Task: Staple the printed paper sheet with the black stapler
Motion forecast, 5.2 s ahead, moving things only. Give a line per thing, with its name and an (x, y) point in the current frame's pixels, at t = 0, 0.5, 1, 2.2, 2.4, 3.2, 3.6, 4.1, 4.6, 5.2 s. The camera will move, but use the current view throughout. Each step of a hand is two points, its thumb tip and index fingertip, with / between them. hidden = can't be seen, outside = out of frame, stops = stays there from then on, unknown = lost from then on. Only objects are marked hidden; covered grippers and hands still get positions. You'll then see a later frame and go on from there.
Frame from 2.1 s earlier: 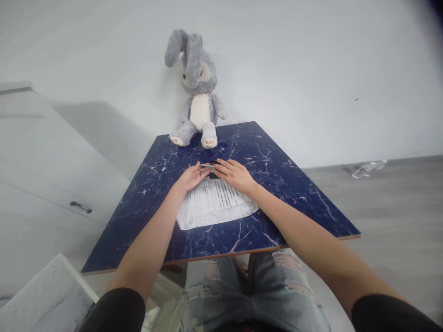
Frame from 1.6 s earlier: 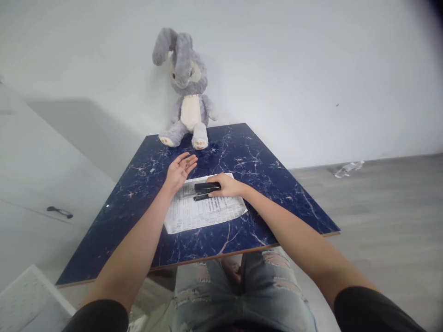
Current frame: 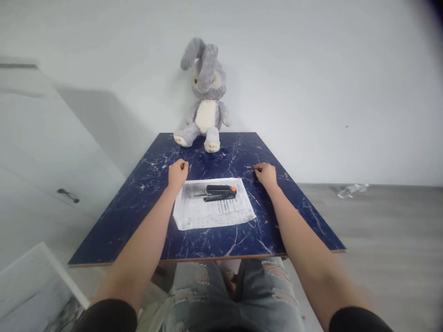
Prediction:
black stapler: (220, 193) (220, 193) (220, 193) (229, 181) (229, 181) (229, 181) (230, 182) (225, 188) stops
left hand: (188, 163)/(188, 169) (168, 170)/(169, 168) (173, 167)/(177, 166) (215, 180)/(217, 174) (216, 184)/(216, 180) (216, 183)/(217, 182) (209, 185)/(214, 181) (217, 192)/(218, 181) (211, 177)/(214, 178) (212, 177)/(212, 180)
right hand: (257, 170)/(253, 169) (256, 161)/(254, 166) (235, 170)/(234, 174) (228, 184)/(227, 181) (227, 184)/(228, 180) (227, 184)/(227, 180) (227, 185)/(227, 181) (221, 192)/(220, 186) (220, 188)/(221, 186) (225, 172)/(227, 180)

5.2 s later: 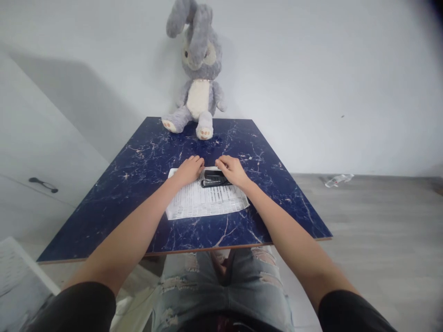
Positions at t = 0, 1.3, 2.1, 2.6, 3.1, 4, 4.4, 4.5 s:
black stapler: (216, 178) (242, 161) (239, 165) (235, 168) stops
printed paper sheet: (207, 193) (203, 184) stops
left hand: (202, 167)/(203, 169) (197, 162)/(197, 165) stops
right hand: (216, 161)/(218, 170) (239, 160)/(238, 152) (233, 167)/(231, 160) (231, 152)/(233, 165) (233, 155)/(235, 165) (233, 156)/(235, 165) stops

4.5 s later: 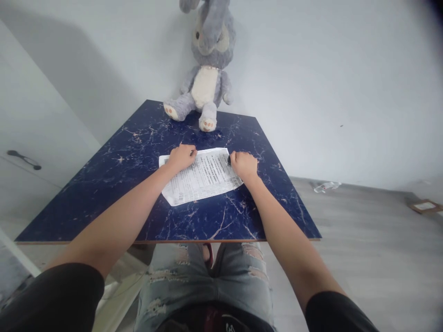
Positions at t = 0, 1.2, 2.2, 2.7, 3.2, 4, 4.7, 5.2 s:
black stapler: (234, 160) (241, 162) (251, 155) (223, 176) (242, 176) (168, 165) (222, 180) (226, 186)
printed paper sheet: (201, 174) (198, 175) (211, 187) (218, 187) (231, 181) (161, 175) (210, 187) (217, 191)
left hand: (194, 152)/(195, 156) (195, 152)/(194, 155) (207, 165)/(209, 162) (190, 150)/(196, 154) (158, 133)/(156, 139) (60, 122)/(85, 140) (204, 159)/(209, 162) (201, 165)/(206, 166)
right hand: (234, 153)/(235, 161) (230, 154)/(232, 160) (245, 158)/(247, 157) (221, 179)/(222, 175) (238, 161)/(241, 154) (163, 153)/(164, 141) (218, 165)/(218, 153) (226, 194)/(224, 174)

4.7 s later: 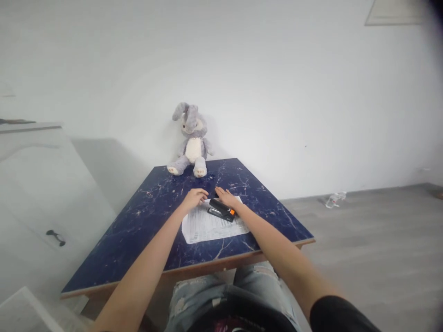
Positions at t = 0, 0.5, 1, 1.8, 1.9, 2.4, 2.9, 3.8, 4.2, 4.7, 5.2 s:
black stapler: (221, 210) (220, 208) (221, 205) (224, 204) (223, 205) (223, 205) (222, 205) (224, 204) (224, 205) (224, 204) (221, 200)
left hand: (202, 195)/(206, 196) (201, 200)/(205, 201) (203, 201)/(207, 201) (204, 203)/(209, 202) (204, 202)/(208, 202) (205, 202)/(209, 203) (205, 202)/(210, 203) (206, 190)/(210, 197) (206, 189)/(211, 197) (205, 188)/(210, 197) (199, 185)/(207, 193)
right hand: (214, 198)/(213, 189) (221, 214)/(217, 200) (222, 206)/(214, 197) (229, 202)/(221, 198) (229, 202)/(221, 198) (234, 203)/(224, 198) (234, 203)/(225, 198) (236, 203)/(223, 199) (237, 202)/(223, 199) (236, 203)/(221, 199) (223, 207)/(219, 202)

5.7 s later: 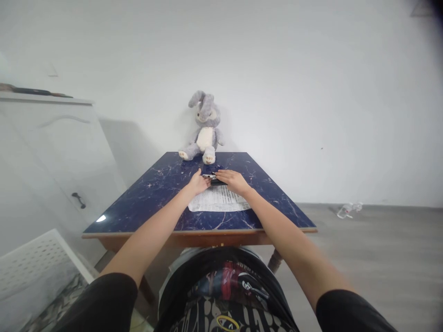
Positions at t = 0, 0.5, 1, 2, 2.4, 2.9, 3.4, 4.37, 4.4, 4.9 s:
black stapler: (219, 179) (232, 171) (231, 181) (225, 184) (225, 185) (233, 184) stops
left hand: (200, 168)/(211, 172) (206, 170)/(206, 174) (213, 169)/(208, 178) (221, 176)/(218, 174) (222, 178)/(217, 174) (186, 173)/(185, 170) (191, 177)/(189, 174) (190, 176)/(188, 174) (190, 176)/(188, 175) (190, 173)/(193, 171)
right hand: (227, 182)/(215, 180) (231, 176)/(229, 170) (230, 184)/(232, 183) (222, 178)/(219, 173) (220, 180)/(217, 177) (247, 176)/(248, 175) (248, 180)/(247, 177) (248, 180)/(247, 177) (248, 180)/(247, 177) (243, 169)/(241, 168)

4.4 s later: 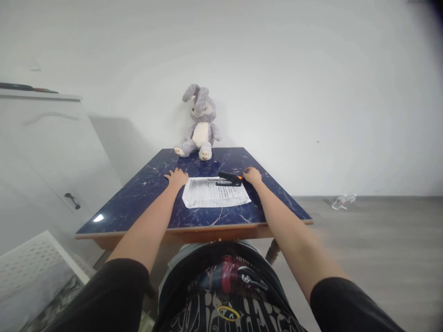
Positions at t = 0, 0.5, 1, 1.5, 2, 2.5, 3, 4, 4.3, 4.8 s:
printed paper sheet: (215, 192) (215, 192) (215, 192) (215, 192) (215, 192) (215, 192) (215, 192) (228, 190) stops
left hand: (186, 173)/(184, 172) (187, 170)/(189, 168) (211, 171)/(210, 167) (216, 182)/(218, 180) (217, 182)/(217, 180) (209, 183)/(210, 180) (214, 184)/(214, 177) (207, 174)/(205, 175) (201, 168)/(199, 170) (185, 162)/(180, 167)
right hand: (245, 176)/(244, 173) (240, 164)/(238, 163) (224, 179)/(223, 175) (223, 179)/(223, 176) (223, 179)/(223, 176) (223, 179)/(223, 177) (219, 180)/(218, 178) (229, 181)/(233, 180) (238, 169)/(238, 172) (236, 176)/(236, 172)

